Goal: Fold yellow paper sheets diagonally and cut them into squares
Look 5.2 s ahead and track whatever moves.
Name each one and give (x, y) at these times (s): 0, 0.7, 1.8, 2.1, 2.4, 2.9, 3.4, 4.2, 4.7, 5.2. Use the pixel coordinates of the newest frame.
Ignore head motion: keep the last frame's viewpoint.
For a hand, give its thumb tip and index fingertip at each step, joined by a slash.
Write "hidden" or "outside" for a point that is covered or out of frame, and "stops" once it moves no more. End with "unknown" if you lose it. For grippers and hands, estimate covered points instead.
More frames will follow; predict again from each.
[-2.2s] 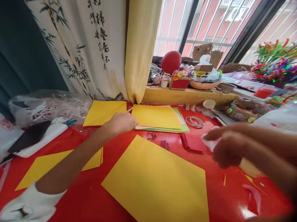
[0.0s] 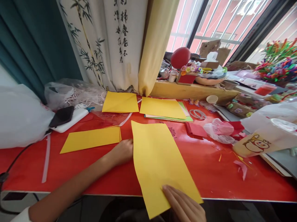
yellow paper sheet: (160, 163) (159, 153) (163, 145) (165, 145) (164, 143) stops
right hand: (173, 205)/(164, 188) (162, 183)/(156, 179) (191, 195)/(188, 180) (189, 197)/(184, 185) (192, 199)/(190, 185) (204, 201)/(205, 191) (201, 204)/(199, 193) (199, 204)/(194, 189) stops

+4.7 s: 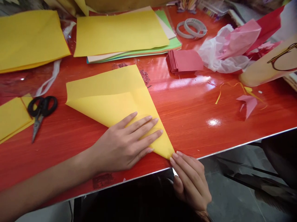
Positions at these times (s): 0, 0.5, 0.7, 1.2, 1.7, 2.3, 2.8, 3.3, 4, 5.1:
right hand: (177, 175)/(169, 162) (178, 175)/(170, 162) (177, 175)/(169, 162) (178, 173)/(169, 163) (177, 173)/(170, 163) (178, 173)/(171, 162) (177, 172)/(170, 162) (176, 171)/(169, 162) (176, 171)/(168, 162) (188, 172)/(174, 164)

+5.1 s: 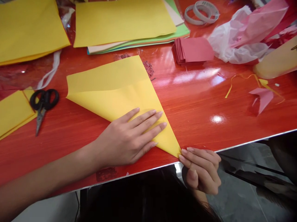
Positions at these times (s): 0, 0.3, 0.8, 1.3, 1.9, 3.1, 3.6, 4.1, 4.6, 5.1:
yellow paper sheet: (128, 97) (129, 97) (128, 98) (128, 100) (125, 102) (126, 103) (129, 101) (129, 101) (127, 104) (131, 109)
right hand: (193, 168)/(179, 160) (194, 167)/(178, 160) (194, 166)/(178, 160) (193, 166)/(178, 161) (194, 166)/(179, 161) (192, 167)/(178, 160) (192, 166)/(178, 159) (181, 158)/(172, 153) (192, 167)/(179, 160) (199, 169)/(196, 173)

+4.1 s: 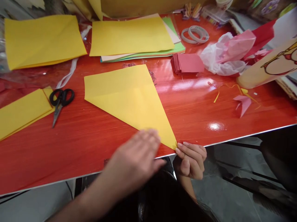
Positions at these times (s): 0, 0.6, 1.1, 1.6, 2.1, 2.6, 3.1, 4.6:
yellow paper sheet: (135, 101) (133, 103) (136, 108) (127, 98) (99, 111) (109, 67) outside (49, 22)
black-handled scissors: (59, 104) (59, 104) (59, 104) (59, 104) (59, 104) (59, 104) (64, 104) (140, 104)
left hand: (160, 160)/(161, 140) (102, 123)/(99, 105) (124, 138)/(119, 113) (51, 83)/(64, 55) (52, 78)/(68, 57) (63, 98)/(80, 96) outside (48, 85)/(56, 79)
right hand: (177, 151)/(169, 148) (186, 157)/(175, 152) (191, 159)/(189, 162) outside/(277, 56) (154, 106)/(146, 99) (174, 81)/(164, 80) (72, 103)/(58, 104) (123, 107)/(138, 115)

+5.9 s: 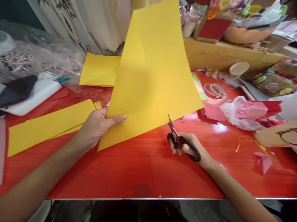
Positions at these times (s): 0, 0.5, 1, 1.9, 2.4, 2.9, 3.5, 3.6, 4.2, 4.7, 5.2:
yellow paper sheet: (151, 77) (149, 76) (147, 77) (152, 80) (155, 83) (158, 86) (160, 89) (159, 89) (160, 92) (162, 95) (162, 99)
black-handled scissors: (179, 139) (177, 137) (175, 135) (175, 135) (174, 134) (175, 135) stops
left hand: (127, 116)/(128, 112) (127, 116)/(127, 111) (126, 115)/(127, 111) (128, 120)/(129, 115) (128, 125)/(130, 119) (132, 127)/(132, 123) (134, 129)/(134, 127) (134, 129)/(134, 127) (136, 131)/(135, 129) (137, 135)/(138, 133) (139, 141)/(142, 139)
right hand: (182, 147)/(176, 151) (179, 144)/(175, 149) (174, 141)/(176, 149) (174, 141)/(176, 148) (173, 140)/(176, 148) (175, 140)/(176, 149) (174, 139)/(176, 149) (174, 139)/(177, 149) (175, 140)/(177, 150) stops

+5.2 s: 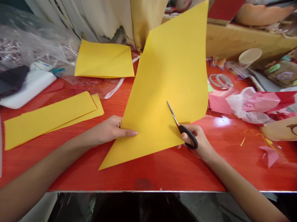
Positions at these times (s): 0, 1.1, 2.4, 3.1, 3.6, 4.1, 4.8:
yellow paper sheet: (163, 89) (156, 108) (157, 128) (154, 128) (152, 126) (153, 132) (156, 139)
black-handled scissors: (181, 128) (178, 129) (182, 127) (178, 132) (176, 132) stops
left hand: (139, 134)/(142, 133) (137, 121)/(140, 121) (142, 128)/(144, 131) (145, 123)/(146, 127) (144, 124)/(144, 129) (146, 127)/(146, 133) (148, 131)/(150, 136)
right hand: (179, 134)/(181, 143) (175, 137)/(179, 142) (181, 133)/(186, 141) (178, 140)/(183, 146) (172, 140)/(183, 145) (171, 139)/(173, 146) (173, 140)/(177, 148)

